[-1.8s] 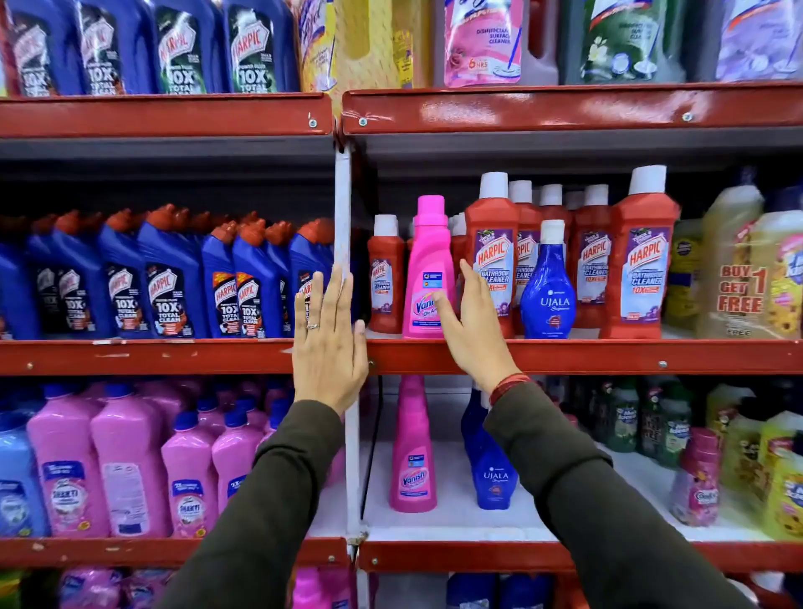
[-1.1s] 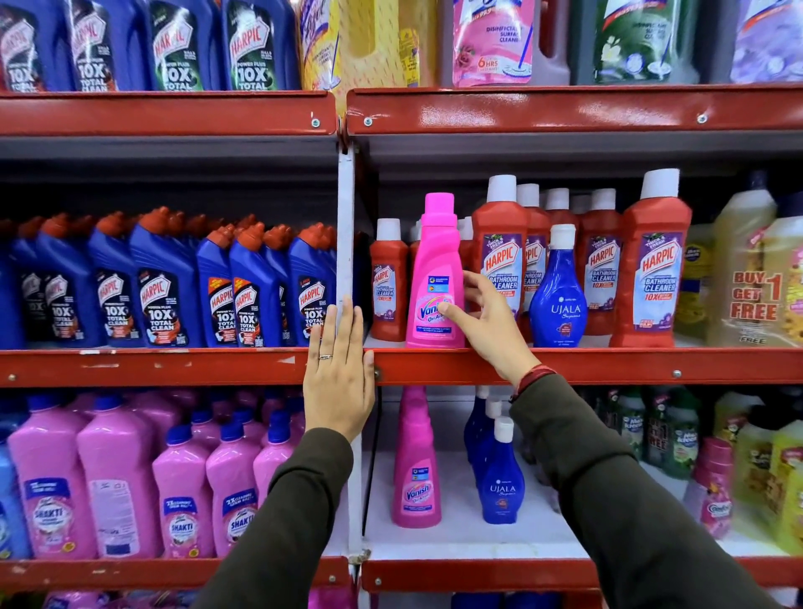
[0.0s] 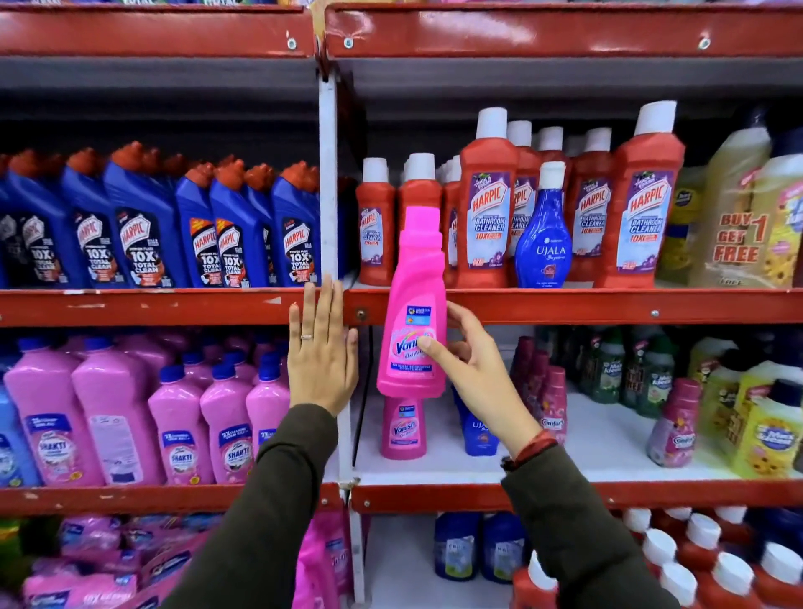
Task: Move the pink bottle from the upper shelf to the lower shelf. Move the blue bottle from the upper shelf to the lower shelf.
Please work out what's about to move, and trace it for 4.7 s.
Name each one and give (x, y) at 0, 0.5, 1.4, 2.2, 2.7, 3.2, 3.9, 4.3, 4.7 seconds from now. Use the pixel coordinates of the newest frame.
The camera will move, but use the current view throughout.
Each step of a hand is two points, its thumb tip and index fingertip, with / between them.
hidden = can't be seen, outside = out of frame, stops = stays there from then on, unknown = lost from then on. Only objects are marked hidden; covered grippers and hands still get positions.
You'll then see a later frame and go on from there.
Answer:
pink Vanish bottle: (415, 311) (401, 408) (403, 423) (415, 415) stops
blue Ujala bottle: (545, 235) (545, 235) (545, 235) (545, 235) (545, 235) (546, 235) (558, 225) (525, 331) (505, 415)
left hand: (345, 326)/(328, 283) (357, 451)/(339, 409) (359, 459)/(338, 424) (382, 430)/(357, 392) (442, 299)/(419, 255) (451, 286)/(431, 245) (448, 289)/(430, 249) (433, 357)/(415, 314) (425, 438)/(404, 398)
right hand: (422, 340)/(434, 305) (406, 436)/(416, 403) (408, 446)/(418, 416) (462, 405)/(481, 369) (536, 295)/(571, 255) (549, 246)/(556, 224) (568, 232)/(570, 211) (536, 345)/(537, 314) (513, 427)/(514, 397)

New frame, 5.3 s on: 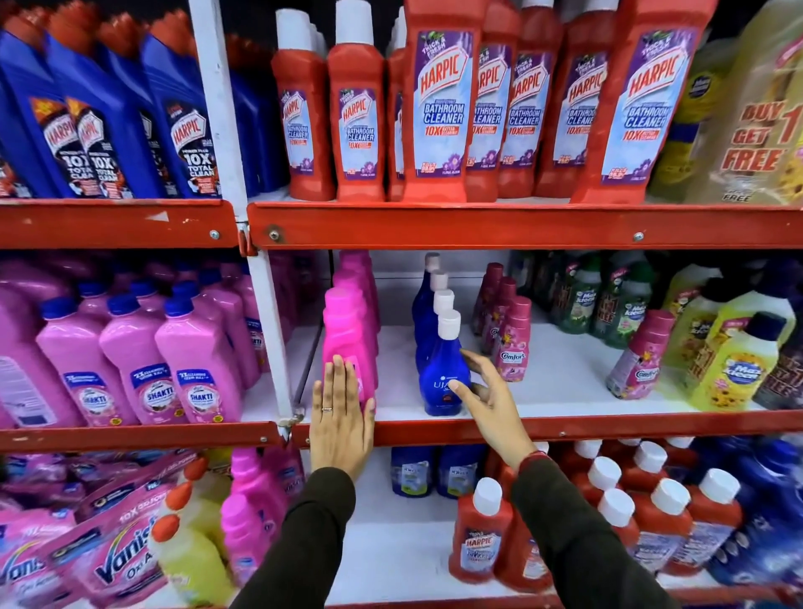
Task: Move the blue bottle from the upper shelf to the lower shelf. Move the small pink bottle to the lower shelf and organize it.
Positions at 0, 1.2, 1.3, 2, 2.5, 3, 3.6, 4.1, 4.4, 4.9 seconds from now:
blue Ujala bottle: (445, 370) (450, 355) stops
small pink Comfort bottle: (641, 357) (641, 357) (641, 357) (637, 354) (545, 362) (529, 367) (535, 369) (535, 371) (535, 370) (528, 369)
left hand: (365, 397)/(339, 358) (473, 394)/(454, 351) (472, 394)/(456, 351) (471, 393)/(457, 351) (471, 394)/(456, 351) (472, 394)/(456, 353) (535, 404)/(508, 358) (535, 370)/(512, 357) (539, 371)/(508, 358) (467, 394)/(453, 360)
right hand: (452, 382)/(456, 354) (589, 370)/(599, 343) (613, 363)/(642, 335) (629, 355)/(651, 346) (530, 361)/(554, 347) (512, 367)/(540, 354) (583, 366)/(553, 365) (572, 370)/(536, 363) (569, 369)/(535, 361) (550, 380)/(542, 362)

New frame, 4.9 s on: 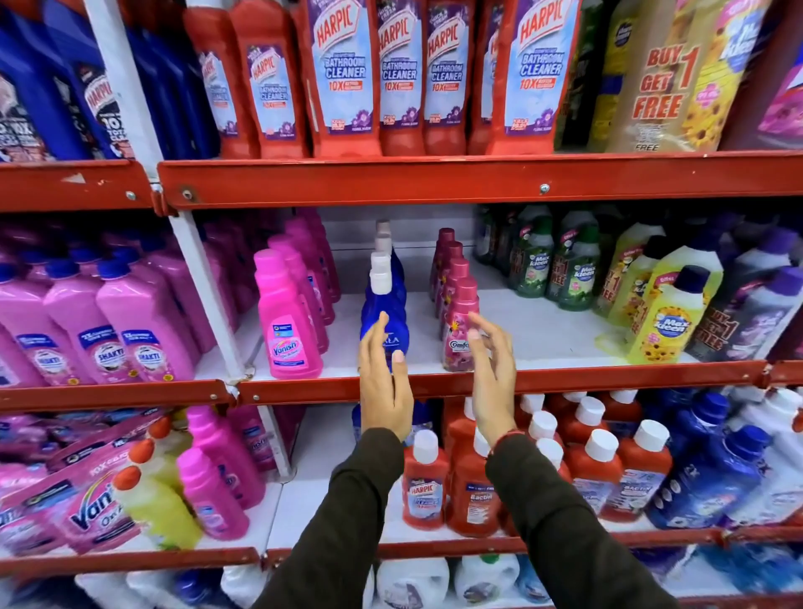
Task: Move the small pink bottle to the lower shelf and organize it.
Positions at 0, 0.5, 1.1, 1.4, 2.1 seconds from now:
left hand: (392, 347)/(384, 318) (365, 329)/(363, 322) (365, 335)/(360, 319) (357, 338)/(353, 319) (264, 333)/(278, 333)
right hand: (473, 333)/(468, 318) (412, 325)/(393, 320) (406, 329)/(388, 324) (416, 334)/(409, 320) (310, 336)/(303, 338)

